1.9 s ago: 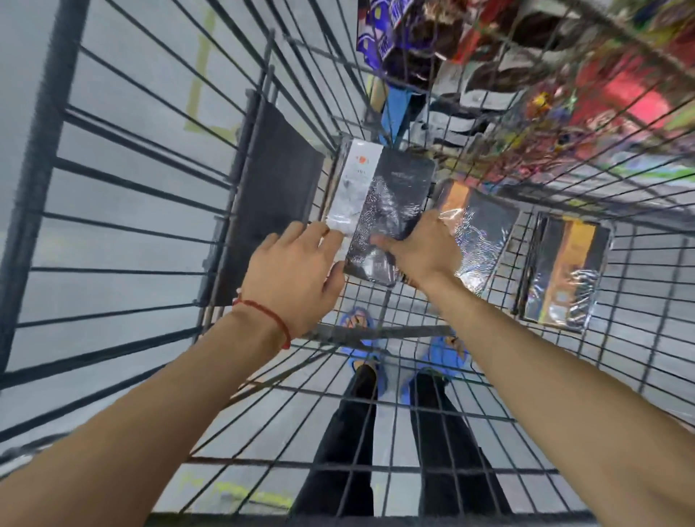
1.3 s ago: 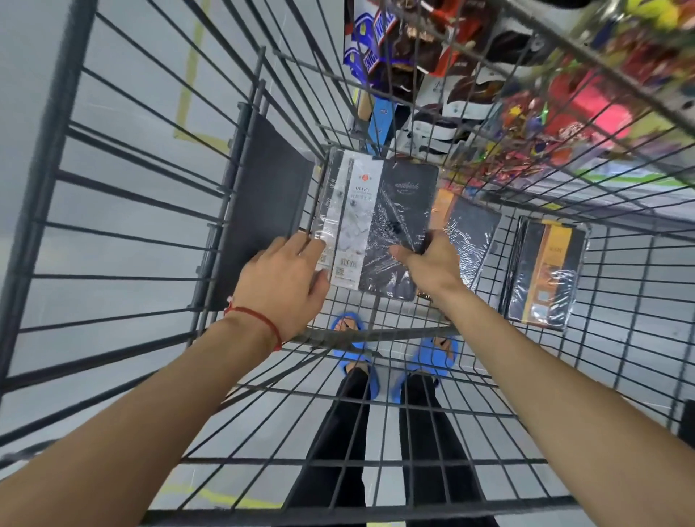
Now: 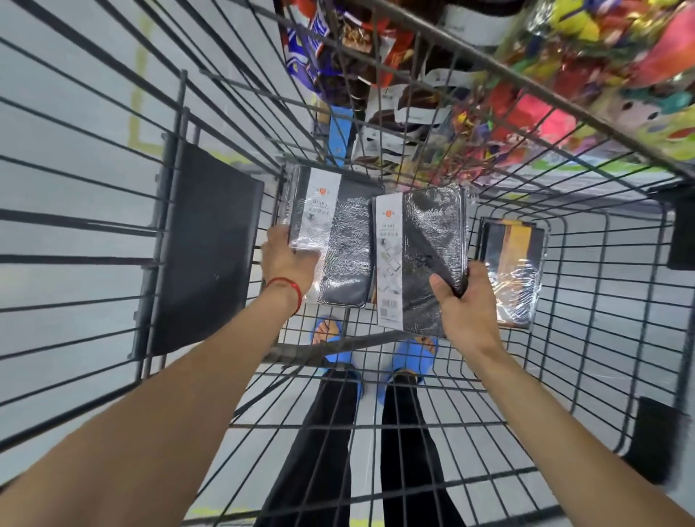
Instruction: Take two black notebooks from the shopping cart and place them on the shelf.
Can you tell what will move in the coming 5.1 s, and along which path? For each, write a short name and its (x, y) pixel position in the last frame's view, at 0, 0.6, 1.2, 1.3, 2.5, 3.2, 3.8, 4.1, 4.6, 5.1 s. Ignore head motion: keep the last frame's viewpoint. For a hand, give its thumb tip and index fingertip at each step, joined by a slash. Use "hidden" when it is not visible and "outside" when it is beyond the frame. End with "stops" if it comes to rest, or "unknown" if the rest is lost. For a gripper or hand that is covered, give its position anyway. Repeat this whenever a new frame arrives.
black notebook with white label: (421, 261) (458, 303) outside outside outside outside outside outside hidden hidden
black notebook with white label: (331, 236) (325, 270) (693, 384) outside outside outside outside outside outside outside
left hand: (316, 251)/(294, 235) (302, 278)/(290, 270) (674, 398)/(624, 371) outside outside outside outside outside outside outside
right hand: (434, 272)/(446, 268) (464, 309)/(475, 298) outside outside outside outside outside outside outside outside

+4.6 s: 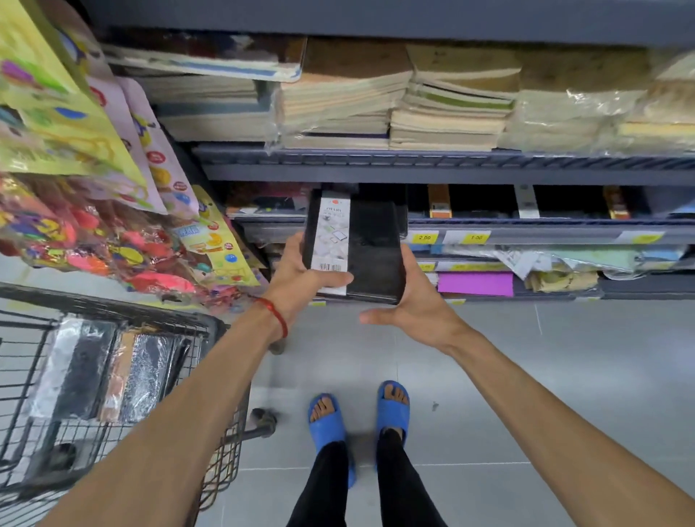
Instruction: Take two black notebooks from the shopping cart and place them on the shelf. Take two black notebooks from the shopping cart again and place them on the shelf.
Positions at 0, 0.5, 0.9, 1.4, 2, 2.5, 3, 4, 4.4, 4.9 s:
black notebook with white label: (355, 246) (364, 234) (370, 222) (368, 207) (363, 203) (363, 203) (363, 203) (363, 203) hidden hidden
left hand: (352, 286)/(322, 239) (365, 291)/(339, 235) (352, 264)/(327, 213) (349, 232)/(333, 204) (332, 251)/(321, 215) (287, 373)/(277, 344) outside outside outside outside
right hand: (359, 324)/(380, 246) (377, 293)/(403, 238) (379, 263)/(404, 217) (377, 232)/(400, 201) (387, 257)/(396, 235) (356, 378)/(368, 342) outside outside outside (35, 399)/(71, 375)

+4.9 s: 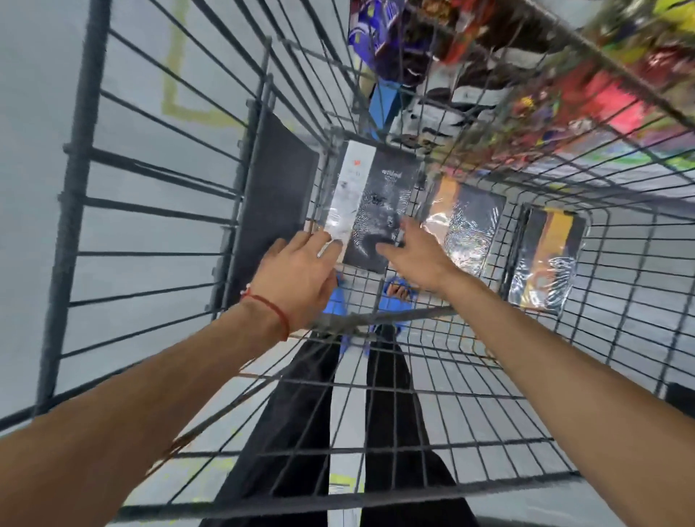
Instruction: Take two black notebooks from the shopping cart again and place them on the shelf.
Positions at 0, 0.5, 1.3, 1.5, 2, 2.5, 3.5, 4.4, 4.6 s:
black notebook with white label: (371, 204) (367, 204) (407, 227) (445, 237) (449, 239) (447, 240) (492, 283) outside outside
black notebook with white label: hidden hidden (373, 201) (373, 201) (384, 195) (389, 197) (477, 386) hidden hidden
left hand: (327, 272)/(332, 245) (323, 268)/(328, 242) (335, 265)/(338, 241) (349, 254)/(338, 223) (362, 225)/(333, 213) (353, 217)/(334, 205) (355, 298)/(325, 302) outside outside
right hand: (377, 246)/(391, 223) (378, 243)/(384, 230) (424, 247)/(429, 246) (458, 255)/(462, 254) (465, 255)/(473, 243) (467, 252)/(485, 235) (557, 329)/(565, 284) outside outside

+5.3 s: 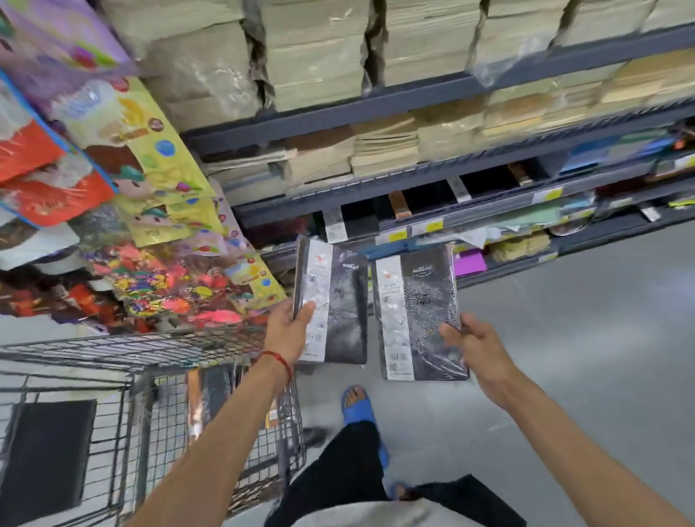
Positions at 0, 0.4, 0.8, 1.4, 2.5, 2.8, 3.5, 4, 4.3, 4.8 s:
black notebook with white label: (420, 313) (423, 268) (429, 263) (431, 257) (400, 253) (390, 248) (362, 236) (359, 230) (357, 229) (351, 224)
black notebook with white label: (331, 302) (354, 242) (360, 233) (355, 230) (360, 207) (360, 207) hidden hidden hidden hidden
left hand: (315, 302)/(309, 295) (340, 258)/(322, 259) (334, 250)/(325, 260) (356, 297)/(325, 258) (349, 257)/(334, 255) (389, 297)/(368, 257) (364, 276)/(339, 244) (351, 268)/(328, 242) (349, 262)/(329, 240) (339, 251)/(321, 235)
right hand: (440, 329)/(435, 323) (443, 280)/(436, 271) (449, 273)/(441, 268) (447, 265)/(442, 266) (421, 260)/(411, 257) (405, 269)/(402, 249) (376, 278)/(381, 225) (375, 260)/(386, 224) (380, 257)/(385, 220) (364, 242)/(380, 211)

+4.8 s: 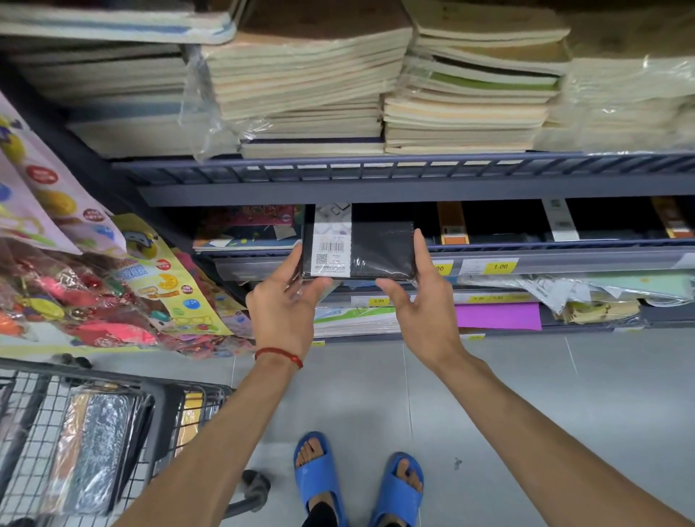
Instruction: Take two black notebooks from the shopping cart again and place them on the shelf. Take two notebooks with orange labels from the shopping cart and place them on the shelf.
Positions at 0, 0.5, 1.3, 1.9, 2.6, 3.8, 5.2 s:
black notebook with orange label: (89, 453) (89, 453) (89, 453) (89, 453) (89, 453) (82, 447) outside
left hand: (327, 282)/(304, 245) (327, 263)/(296, 235) (253, 526)/(226, 439) outside outside (70, 481)/(57, 454) outside
right hand: (377, 277)/(419, 227) (376, 265)/(415, 225) outside/(407, 489) outside unknown

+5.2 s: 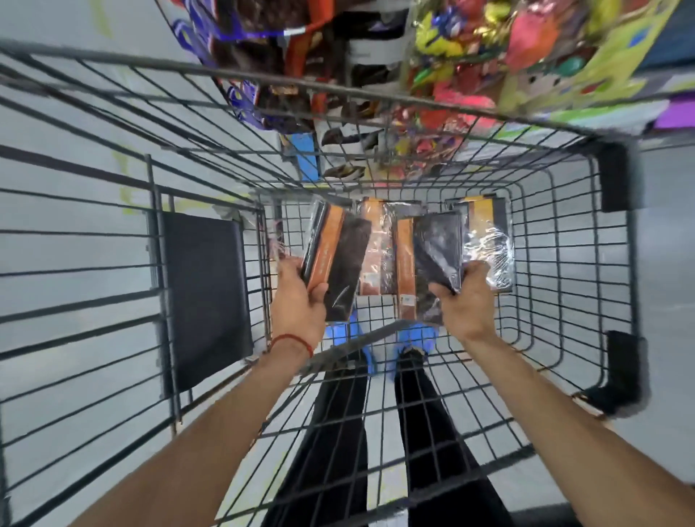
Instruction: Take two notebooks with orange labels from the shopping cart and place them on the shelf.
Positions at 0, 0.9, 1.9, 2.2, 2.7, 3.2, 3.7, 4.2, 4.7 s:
black notebook with orange label: (335, 261) outside outside outside outside outside outside outside outside
black notebook with orange label: (430, 267) outside outside outside outside outside outside outside outside
left hand: (318, 282)/(303, 261) outside outside outside outside outside outside outside outside
right hand: (436, 283)/(461, 272) outside outside outside outside outside outside outside outside

